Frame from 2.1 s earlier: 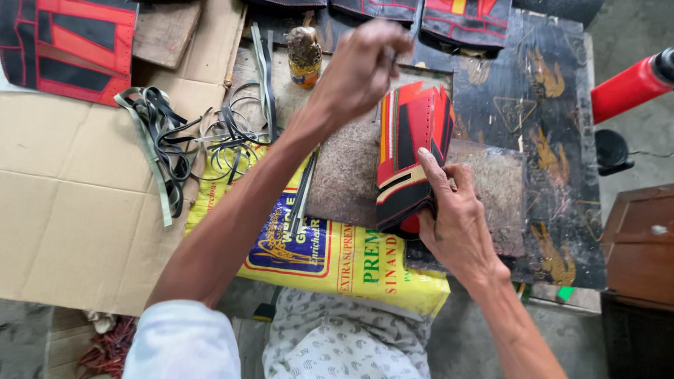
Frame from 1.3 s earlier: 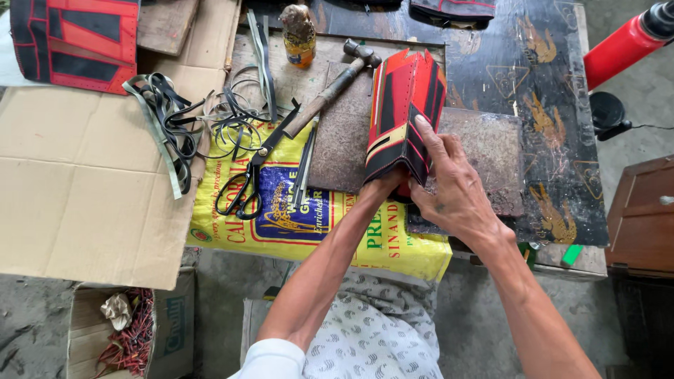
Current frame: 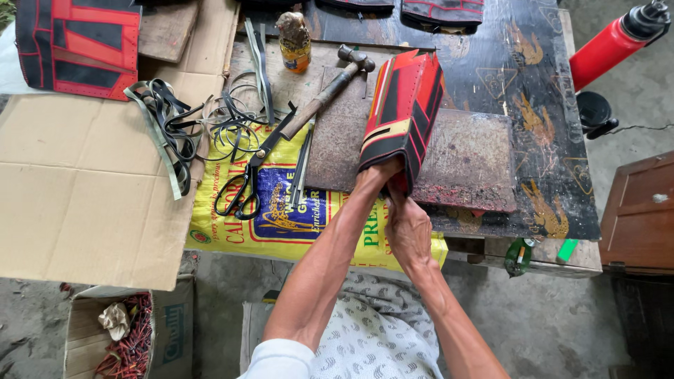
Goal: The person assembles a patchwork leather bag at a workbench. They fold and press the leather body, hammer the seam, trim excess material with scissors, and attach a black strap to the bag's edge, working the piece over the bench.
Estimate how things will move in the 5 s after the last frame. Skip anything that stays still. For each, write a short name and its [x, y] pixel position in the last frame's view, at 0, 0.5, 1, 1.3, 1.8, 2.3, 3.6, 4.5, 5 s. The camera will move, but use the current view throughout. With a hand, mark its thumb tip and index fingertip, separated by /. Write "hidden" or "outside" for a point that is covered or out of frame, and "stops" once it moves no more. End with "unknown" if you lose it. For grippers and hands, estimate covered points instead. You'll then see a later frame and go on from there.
left hand: [409, 147]/[406, 136] [401, 154]/[400, 147] [397, 156]/[398, 147] [396, 157]/[397, 146] [396, 158]/[398, 145] [395, 159]/[397, 145] [397, 155]/[399, 134] stops

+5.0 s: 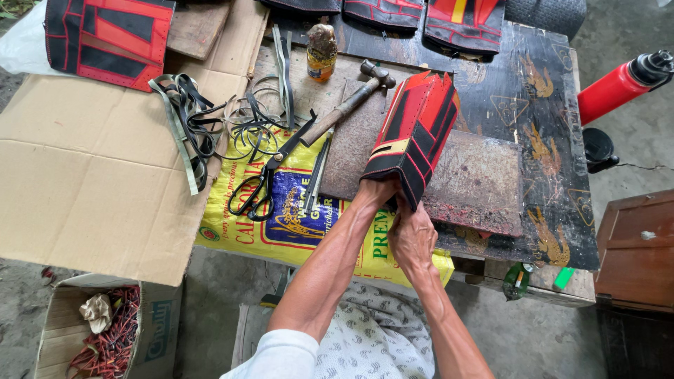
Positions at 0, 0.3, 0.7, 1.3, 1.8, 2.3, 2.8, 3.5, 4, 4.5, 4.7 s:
left hand: [410, 170]/[413, 144] [413, 193]/[418, 185] [460, 141]/[449, 95] [475, 143]/[449, 131] [467, 147]/[448, 125] [453, 152]/[444, 130] [451, 140]/[449, 122] [423, 191]/[437, 152] [425, 172]/[407, 143] [411, 188]/[431, 150] [409, 184]/[425, 149]
right hand: [402, 212]/[399, 190] [398, 221]/[404, 214] [417, 215]/[405, 188] [394, 223]/[404, 189] [393, 211]/[399, 186] [393, 209]/[395, 178] [392, 202]/[391, 175] [386, 178]/[384, 159] [385, 169]/[385, 161] [384, 140]/[390, 125] [383, 151]/[385, 132]

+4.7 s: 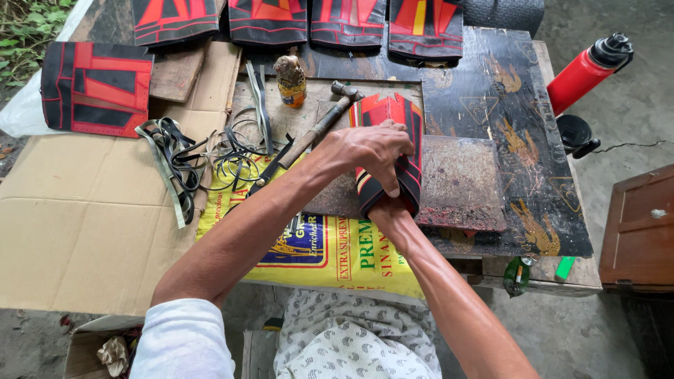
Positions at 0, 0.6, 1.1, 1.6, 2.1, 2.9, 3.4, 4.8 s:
red and black patchwork leather bag body: [388, 156] [389, 155] [388, 155] [389, 155] [388, 155] [390, 151] [374, 160] [372, 155]
left hand: [390, 194]/[404, 156] [389, 184]/[403, 138] [390, 183]/[407, 136] [392, 179]/[409, 131] [391, 175]/[407, 128] [408, 90]/[389, 81] [325, 129]/[320, 130] [368, 211]/[367, 204]
right hand: [362, 164]/[363, 145] [364, 180]/[365, 156] [365, 176]/[364, 150] [367, 169]/[364, 150] [364, 164]/[360, 145] [402, 161]/[383, 146] [446, 180]/[448, 166] [377, 144]/[373, 121]

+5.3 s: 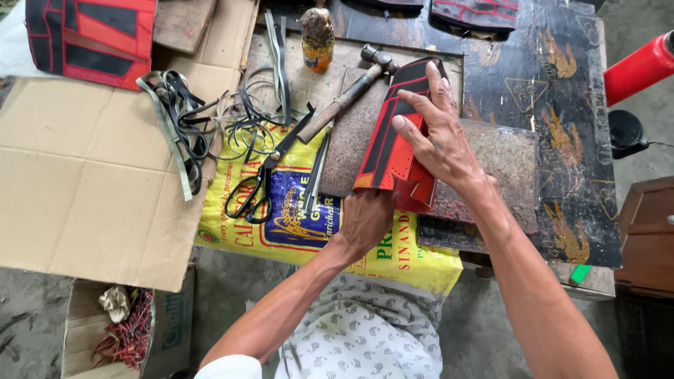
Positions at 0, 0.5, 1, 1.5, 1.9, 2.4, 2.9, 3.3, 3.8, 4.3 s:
red and black patchwork leather bag body: [403, 135] [401, 134] [400, 132] [402, 132] [403, 132] [402, 133] [402, 131] [404, 134] [413, 132] [370, 120]
left hand: [396, 195]/[390, 192] [384, 198]/[388, 191] [381, 198]/[394, 176] [376, 212]/[390, 194] [393, 230]/[399, 200] [394, 230]/[392, 198] [409, 237]/[399, 196] [429, 217]/[403, 207] [406, 212]/[397, 209] [372, 203]/[374, 200]
right hand: [397, 124]/[402, 95] [401, 119]/[399, 96] [396, 120]/[395, 99] [399, 119]/[397, 98] [400, 119]/[397, 99] [401, 119]/[398, 98] [401, 117]/[398, 97] [404, 118]/[401, 99] [418, 215]/[408, 141] [405, 160]/[379, 117]

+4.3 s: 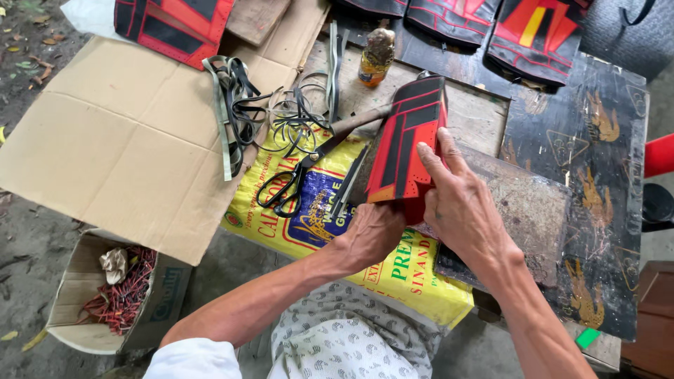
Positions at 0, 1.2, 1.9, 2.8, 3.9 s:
red and black patchwork leather bag body: [409, 145] [409, 156] [417, 159] [469, 168] [458, 192]
left hand: [391, 225]/[393, 222] [385, 249]/[396, 223] [384, 205]/[399, 191] [444, 137]/[448, 123] [419, 188]/[423, 173]
right hand: [439, 191]/[422, 145] [407, 216]/[407, 165] [408, 240]/[441, 176] [534, 84]/[545, 56] [444, 215]/[456, 172]

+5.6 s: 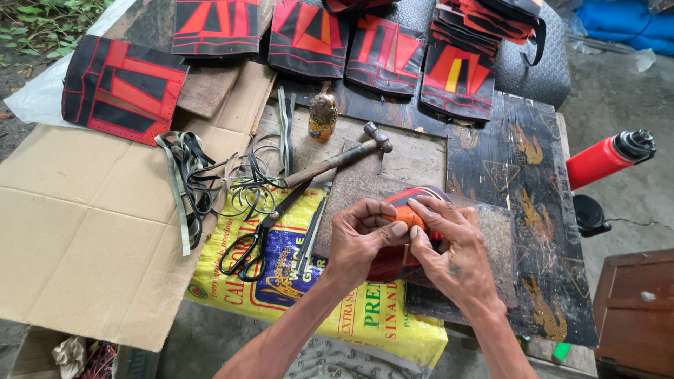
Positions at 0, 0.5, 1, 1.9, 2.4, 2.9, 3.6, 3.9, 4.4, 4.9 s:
red and black patchwork leather bag body: [413, 230] [407, 238] [406, 240] [408, 232] [406, 214] [413, 222] [412, 228] [411, 224] [394, 250] [366, 254]
left hand: [401, 226]/[395, 215] [392, 254]/[385, 230] [388, 262]/[378, 249] [397, 245]/[402, 189] [404, 239]/[409, 223] [409, 239]/[397, 217] [414, 253]/[380, 238] [421, 253]/[386, 237] [405, 261]/[366, 237] [375, 279]/[344, 262]
right hand: [416, 234]/[412, 201] [407, 252]/[405, 220] [400, 257]/[404, 232] [417, 261]/[421, 215] [434, 231]/[437, 198] [436, 235]/[434, 206] [434, 249]/[433, 216] [433, 247]/[433, 214] [422, 252]/[411, 225] [393, 273]/[390, 244]

